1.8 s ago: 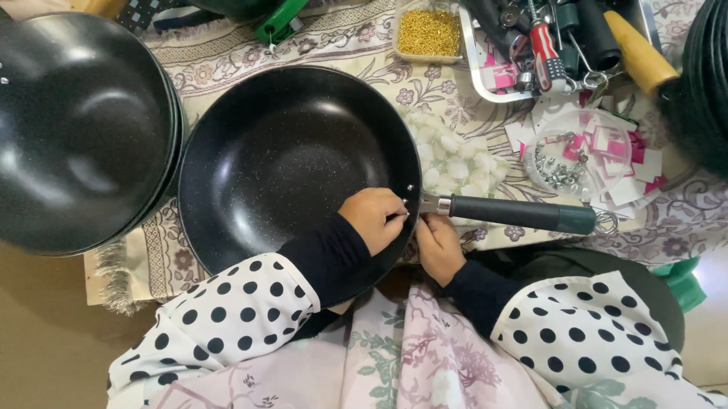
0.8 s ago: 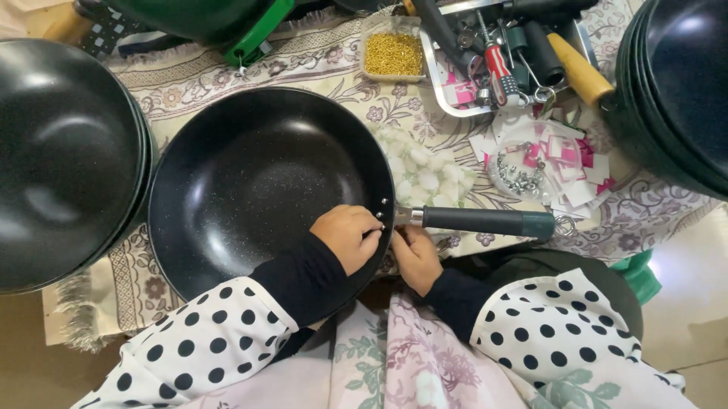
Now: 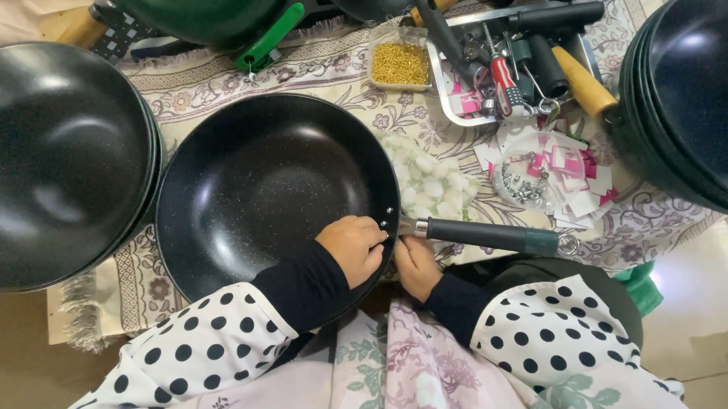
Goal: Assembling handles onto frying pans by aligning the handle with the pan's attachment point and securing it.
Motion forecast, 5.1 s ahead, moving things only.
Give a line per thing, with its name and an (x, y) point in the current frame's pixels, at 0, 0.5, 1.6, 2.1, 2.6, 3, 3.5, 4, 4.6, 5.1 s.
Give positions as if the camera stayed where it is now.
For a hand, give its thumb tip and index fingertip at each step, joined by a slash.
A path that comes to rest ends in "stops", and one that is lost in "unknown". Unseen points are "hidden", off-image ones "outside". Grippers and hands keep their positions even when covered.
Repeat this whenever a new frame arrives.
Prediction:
left hand: (385, 245)/(386, 239) (380, 244)/(382, 235) (356, 272)/(362, 244) (236, 258)/(228, 234) (237, 254)/(230, 228) (344, 256)/(349, 228) (442, 260)/(452, 235) (487, 245)/(499, 224) (490, 236)/(500, 215) (535, 242)/(560, 213)
right hand: (394, 235)/(386, 238) (392, 233)/(383, 236) (387, 279)/(390, 277) (441, 242)/(437, 208) (442, 220)/(443, 203) (427, 216)/(425, 200) (566, 176)/(564, 157) (575, 108)/(569, 96) (588, 161)/(582, 163) (562, 166)/(556, 146)

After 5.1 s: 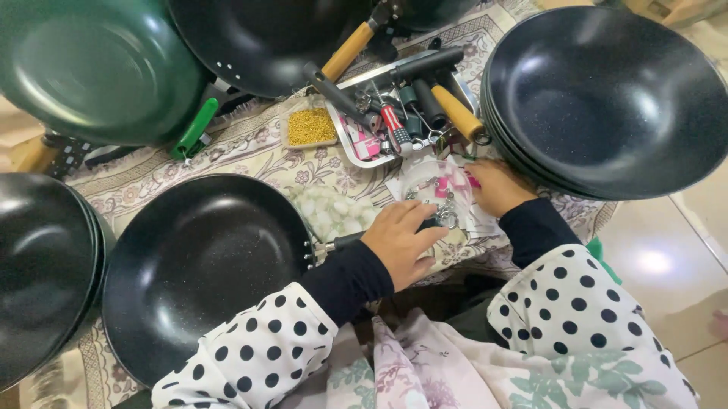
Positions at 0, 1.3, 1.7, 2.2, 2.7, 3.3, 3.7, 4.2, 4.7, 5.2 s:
pink and white paper tag: (472, 181) (306, 264) (271, 260) (230, 258) (216, 260) (214, 262) (232, 261) (244, 271) (271, 256) (280, 262)
short gold ball chain: hidden hidden hidden hidden hidden hidden (295, 106) (301, 170) (314, 240) (288, 239)
left hand: (434, 260)/(443, 231) (309, 267)/(304, 241) (271, 266)/(260, 248) (231, 262)/(227, 248) (217, 265)/(213, 256) (215, 266)/(211, 258) (234, 264)/(229, 254) (242, 273)/(243, 259) (271, 258)/(268, 240) (281, 265)/(284, 238)
right hand: (468, 184)/(462, 167) (326, 277)/(310, 264) (332, 170)/(325, 162) (319, 137)/(318, 134) (305, 127)/(313, 132) (299, 126)/(305, 131) (298, 106)/(300, 104) (308, 145)/(305, 143) (319, 243)/(315, 238) (292, 238)/(291, 235)

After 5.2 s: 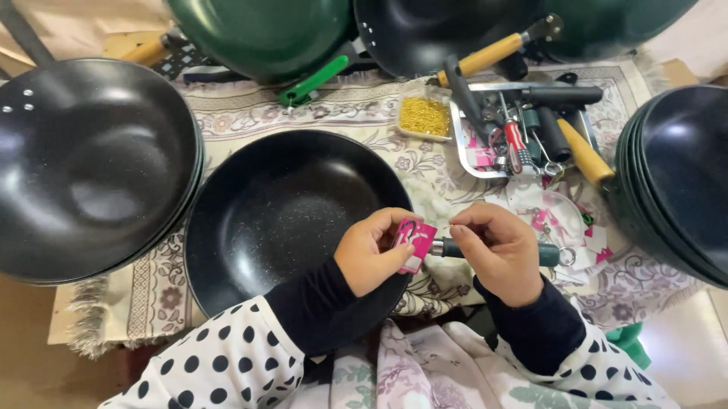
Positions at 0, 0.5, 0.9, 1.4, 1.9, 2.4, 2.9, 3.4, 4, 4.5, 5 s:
pink and white paper tag: (414, 243) (423, 247) (418, 255) (559, 283) (559, 313) (552, 315) (554, 319) (567, 325) (554, 329) (567, 353) (583, 336)
short gold ball chain: (448, 225) (445, 229) (500, 233) (623, 271) (625, 303) (604, 303) (603, 307) (596, 310) (579, 310) (560, 325) (592, 327)
left hand: (417, 247)/(423, 221) (424, 251)/(431, 234) (417, 256)/(429, 229) (559, 280)/(570, 256) (563, 312)/(560, 293) (555, 315)/(555, 293) (557, 319)/(558, 297) (562, 323)/(560, 299) (526, 288)/(547, 296) (548, 329)/(549, 326) (574, 320)/(582, 325)
right hand: (454, 225)/(454, 222) (450, 231)/(448, 227) (506, 235)/(505, 228) (631, 270)/(633, 265) (635, 312)/(633, 310) (614, 308)/(607, 302) (614, 314)/(606, 305) (606, 319)/(600, 308) (590, 320)/(579, 304) (588, 336)/(573, 322) (614, 330)/(599, 316)

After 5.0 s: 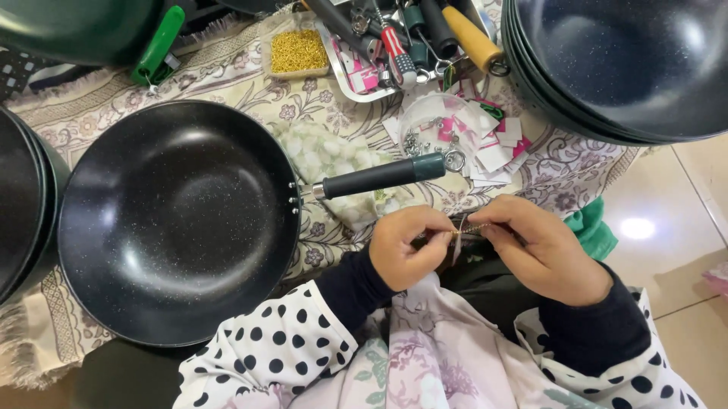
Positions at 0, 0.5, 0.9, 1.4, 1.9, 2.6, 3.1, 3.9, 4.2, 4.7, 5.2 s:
pink and white paper tag: (457, 243) (460, 225) (463, 229) (450, 232) (443, 248) hidden hidden hidden hidden (470, 182) (467, 173)
short gold ball chain: (465, 231) (466, 225) (464, 219) (447, 226) (445, 226) (464, 173) (457, 167) hidden hidden (476, 172) (465, 188)
left hand: (444, 229)/(451, 233) (454, 228)/(457, 223) (447, 219)/(454, 218) (439, 224)/(443, 222) (441, 224)/(445, 222) (452, 162)/(456, 159) (446, 163)/(453, 158) (456, 161)/(459, 162) (455, 164)/(450, 168) (453, 175)/(450, 180) (453, 179)/(464, 181)
right hand: (490, 228)/(472, 218) (501, 215)/(480, 216) (498, 213)/(479, 199) (450, 222)/(435, 196) (455, 232)/(448, 230) (469, 180)/(465, 181) (458, 173)/(452, 175) (451, 180)/(449, 173) (451, 184)/(450, 178) (472, 186)/(470, 168) (484, 196)/(468, 186)

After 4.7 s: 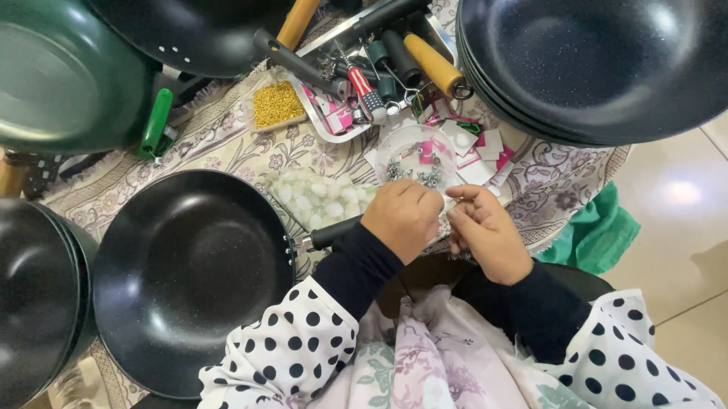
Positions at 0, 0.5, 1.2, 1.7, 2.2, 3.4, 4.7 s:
pink and white paper tag: (448, 210) (444, 202) (438, 192) (447, 202) hidden (446, 199) (443, 197)
short gold ball chain: (453, 200) (444, 217) (441, 212) (443, 209) (449, 203) (449, 216) (448, 202)
left hand: (429, 207)/(427, 213) (430, 211)/(440, 212) (428, 208)/(443, 204) (436, 208)/(443, 205) (439, 209)/(445, 205) (446, 221)/(448, 215) (442, 207)/(442, 202)
right hand: (451, 214)/(448, 195) (466, 221)/(449, 213) (458, 227)/(445, 213) (459, 217)/(451, 208) (455, 206)/(457, 198) (451, 214)/(453, 217) (450, 206)/(450, 199)

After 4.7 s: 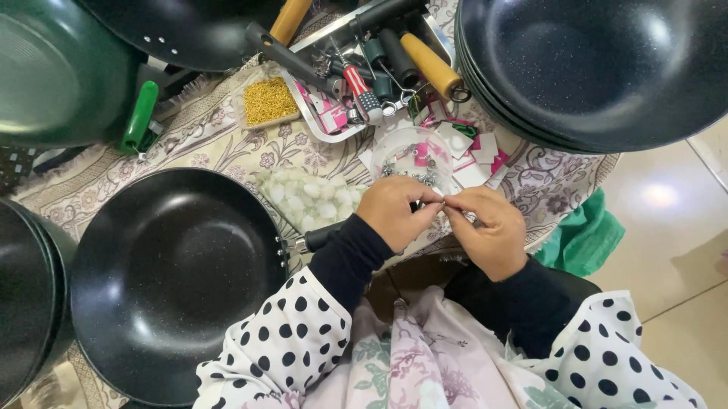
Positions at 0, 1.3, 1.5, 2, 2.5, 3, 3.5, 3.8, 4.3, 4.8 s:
pink and white paper tag: (439, 195) hidden hidden hidden (444, 211) (446, 207) (445, 220) (444, 228) (442, 241) (446, 240)
right hand: (446, 205)/(446, 198) (448, 203)/(450, 199) (450, 204)/(452, 199) (455, 203)/(450, 202) (454, 211)/(454, 213) (466, 209)/(463, 210) (459, 202)/(451, 203) (451, 205)/(448, 203) (447, 208)/(445, 204) (454, 212)/(451, 208)

